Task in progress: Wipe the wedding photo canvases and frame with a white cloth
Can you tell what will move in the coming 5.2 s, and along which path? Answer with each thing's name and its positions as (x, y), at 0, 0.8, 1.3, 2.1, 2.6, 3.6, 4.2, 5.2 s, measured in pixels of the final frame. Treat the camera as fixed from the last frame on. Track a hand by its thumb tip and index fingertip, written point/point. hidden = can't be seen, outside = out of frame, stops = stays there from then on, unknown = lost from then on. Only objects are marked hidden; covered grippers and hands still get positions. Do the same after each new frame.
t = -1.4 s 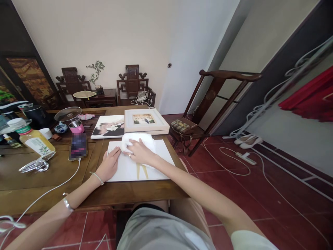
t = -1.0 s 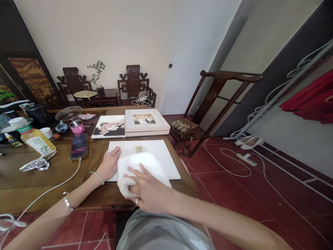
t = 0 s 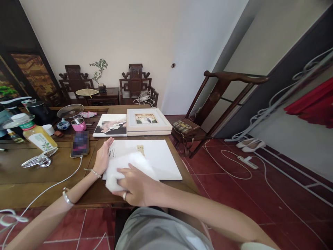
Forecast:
white cloth: (130, 170) (119, 144) (156, 144) (166, 164) (165, 158) (149, 161) (146, 165) (140, 152)
left hand: (105, 142)/(112, 138) (121, 157)/(126, 155) (122, 158)/(125, 152) (122, 157)/(124, 150) stops
right hand: (114, 193)/(122, 194) (108, 137)/(115, 142) (147, 134)/(151, 140) (166, 177)/(173, 181) (159, 155)/(164, 161) (142, 169)/(146, 171) (138, 189)/(134, 188) (129, 168)/(130, 168)

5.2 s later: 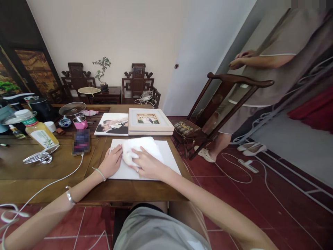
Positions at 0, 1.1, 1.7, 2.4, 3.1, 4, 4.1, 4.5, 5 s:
white cloth: (142, 151) (129, 163) (142, 150) (150, 144) (166, 160) (166, 159) (172, 173) (165, 160) (156, 159)
left hand: (121, 155)/(127, 149) (110, 142)/(114, 137) (123, 155)/(127, 149) stops
right hand: (131, 167)/(132, 167) (118, 187)/(118, 185) (130, 144)/(137, 151) (140, 137)/(145, 143) (172, 180)/(174, 184) (171, 178)/(171, 181) (180, 195)/(179, 202) (163, 170)/(163, 173) (152, 177)/(144, 177)

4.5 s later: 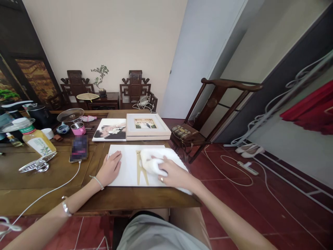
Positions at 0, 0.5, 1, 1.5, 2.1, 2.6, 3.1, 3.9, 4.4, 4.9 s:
white cloth: (163, 165) (154, 165) (154, 174) (151, 172) (142, 149) (143, 185) (139, 151) (144, 161) (119, 149) (158, 152)
left hand: (120, 162)/(124, 156) (119, 162)/(124, 155) (120, 161)/(124, 155) (119, 161)/(124, 155) (120, 162)/(125, 155) (119, 162)/(124, 155) (116, 154)/(120, 148) (121, 161)/(124, 154) (121, 162)/(126, 157) unknown
right hand: (161, 176)/(162, 179) (151, 183)/(143, 183) (149, 197)/(142, 198) (147, 190)/(138, 189) (136, 161)/(132, 161) (141, 216)/(137, 216) (129, 162)/(127, 162) (135, 159)/(137, 160) (113, 147)/(114, 146) (158, 150)/(158, 150)

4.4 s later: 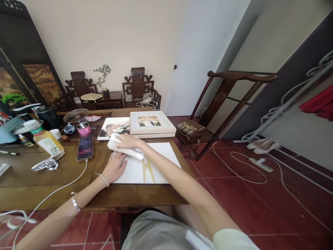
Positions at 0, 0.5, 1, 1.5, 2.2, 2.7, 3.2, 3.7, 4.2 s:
white cloth: (124, 147) (162, 149) (177, 179) (155, 147) (177, 167) (178, 162) (156, 162) (171, 158) (177, 172)
dark wedding photo canvas with white back: (145, 162) (145, 162) (145, 162) (145, 162) (145, 162) (146, 161) (144, 164) (143, 151) (143, 162)
right hand: (118, 146)/(119, 145) (163, 147)/(163, 148) (185, 202)/(183, 207) (148, 153)/(149, 156) (176, 171)/(175, 174) (177, 165)/(182, 170) (158, 184)/(159, 190) (169, 173)/(167, 168) (162, 148)/(162, 143)

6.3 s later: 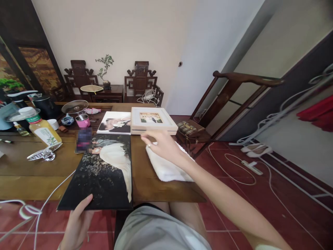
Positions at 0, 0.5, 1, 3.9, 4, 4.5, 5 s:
dark wedding photo canvas with white back: (104, 168) (104, 168) (104, 165) (112, 130) (113, 131) hidden hidden
pale wooden frame with warm-toned wedding photo: (152, 118) (152, 118) (152, 118) (152, 118) (152, 118) (153, 117) (158, 106)
left hand: (90, 197)/(88, 194) (92, 193)/(90, 188) (91, 189)/(89, 189) (115, 126)/(113, 126) (115, 129)/(115, 131) (136, 122)/(132, 125) (138, 114)/(134, 114)
right hand: (145, 139)/(140, 140) (118, 134)/(113, 124) (117, 129)/(113, 125) unknown

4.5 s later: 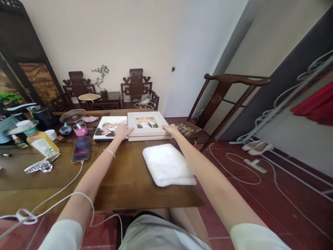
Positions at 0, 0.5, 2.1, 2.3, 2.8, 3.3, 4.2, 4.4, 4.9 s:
white cloth: (168, 165) (168, 165) (196, 146) (196, 148) (164, 145) (162, 147) (176, 188) (169, 173) (162, 154)
pale wooden frame with warm-toned wedding photo: (147, 123) (151, 113) (128, 172) (136, 170) (141, 168) (146, 169) (144, 167) stops
left hand: (132, 129)/(129, 131) (133, 120)/(130, 121) (99, 179)/(100, 179) (111, 175)/(110, 172) (117, 172)/(117, 169) (121, 171)/(118, 156) (127, 166)/(128, 156) (127, 165)/(129, 157) (123, 164)/(127, 155)
right hand: (164, 126)/(166, 126) (170, 118)/(170, 120) (197, 147)/(202, 144) (195, 147)/(202, 147) (164, 154)/(161, 158) (163, 158)/(153, 153) (193, 215)/(166, 208) (179, 191)/(159, 181) (164, 168)/(150, 163)

